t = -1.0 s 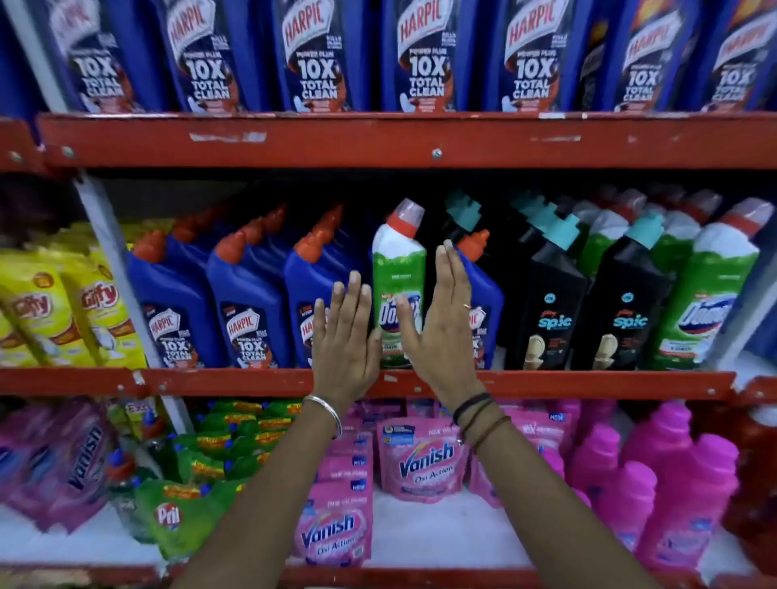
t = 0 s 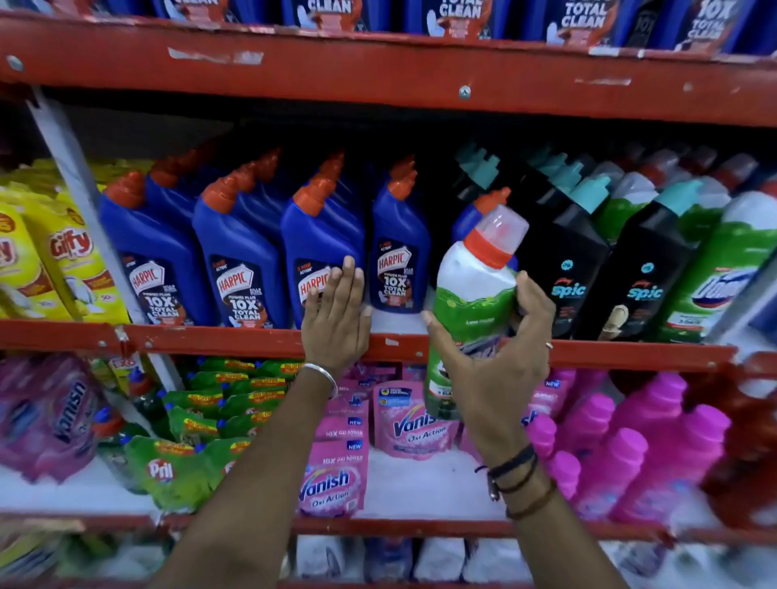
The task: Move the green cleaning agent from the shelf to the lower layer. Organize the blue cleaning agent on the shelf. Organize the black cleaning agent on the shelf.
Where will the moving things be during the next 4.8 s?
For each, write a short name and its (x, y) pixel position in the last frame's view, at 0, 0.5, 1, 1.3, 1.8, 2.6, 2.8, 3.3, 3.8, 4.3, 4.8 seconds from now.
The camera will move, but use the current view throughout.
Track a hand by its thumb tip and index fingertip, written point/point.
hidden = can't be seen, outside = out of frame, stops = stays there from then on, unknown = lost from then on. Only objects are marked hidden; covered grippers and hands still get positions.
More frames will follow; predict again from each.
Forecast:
green Domex bottle with white top: (472, 310) (444, 429) (437, 454) (439, 464) stops
blue Harpic bottle with orange cap: (471, 222) (471, 222) (471, 222) (471, 222) (471, 222) (474, 266) (460, 265) (398, 262) (407, 266) stops
black Spic bottle with teal cap: (642, 270) (642, 270) (642, 270) (642, 270) (642, 270) (642, 270) (642, 270) (642, 270) (642, 270) (643, 263) (658, 230)
right hand: (432, 309)/(517, 279) (420, 426)/(462, 395) (413, 454)/(456, 421) (432, 412)/(485, 395) (531, 253)/(604, 233) (447, 245)/(490, 225) (434, 240)/(472, 220) (370, 236)/(411, 217) (558, 233)/(597, 219) (597, 272)/(677, 262) (601, 233)/(708, 210)

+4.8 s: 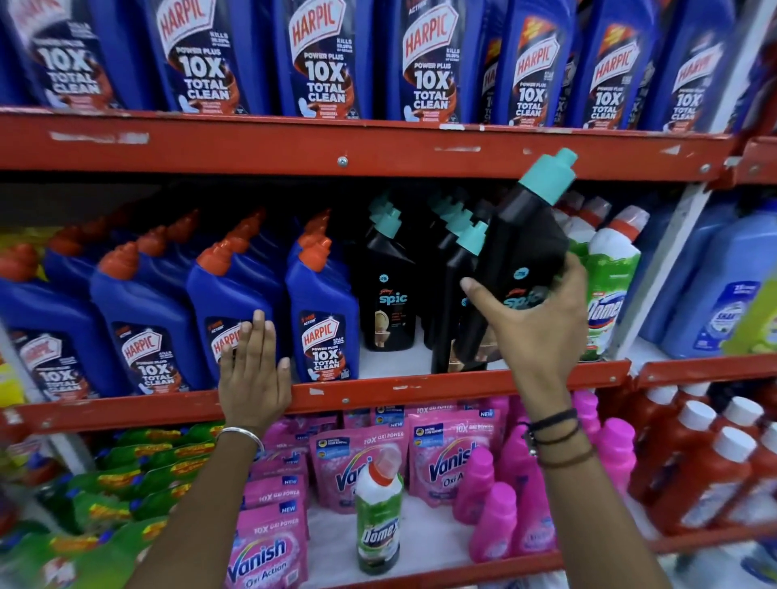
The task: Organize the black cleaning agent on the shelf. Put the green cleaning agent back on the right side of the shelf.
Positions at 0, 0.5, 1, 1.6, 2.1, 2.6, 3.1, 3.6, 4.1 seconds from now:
green Domex bottle with white top: (379, 514) (379, 514) (379, 514) (379, 514) (380, 502) (412, 473) (561, 299) (548, 280) (541, 291)
black Spic bottle with teal cap: (516, 270) (392, 300) stops
right hand: (469, 276)/(555, 250) (353, 308)/(429, 282) (360, 312)/(435, 292) (369, 354)/(419, 335) (341, 540)/(394, 505) (379, 507)/(421, 480) (513, 334)/(578, 311) (513, 299)/(567, 285) (510, 313)/(566, 298)

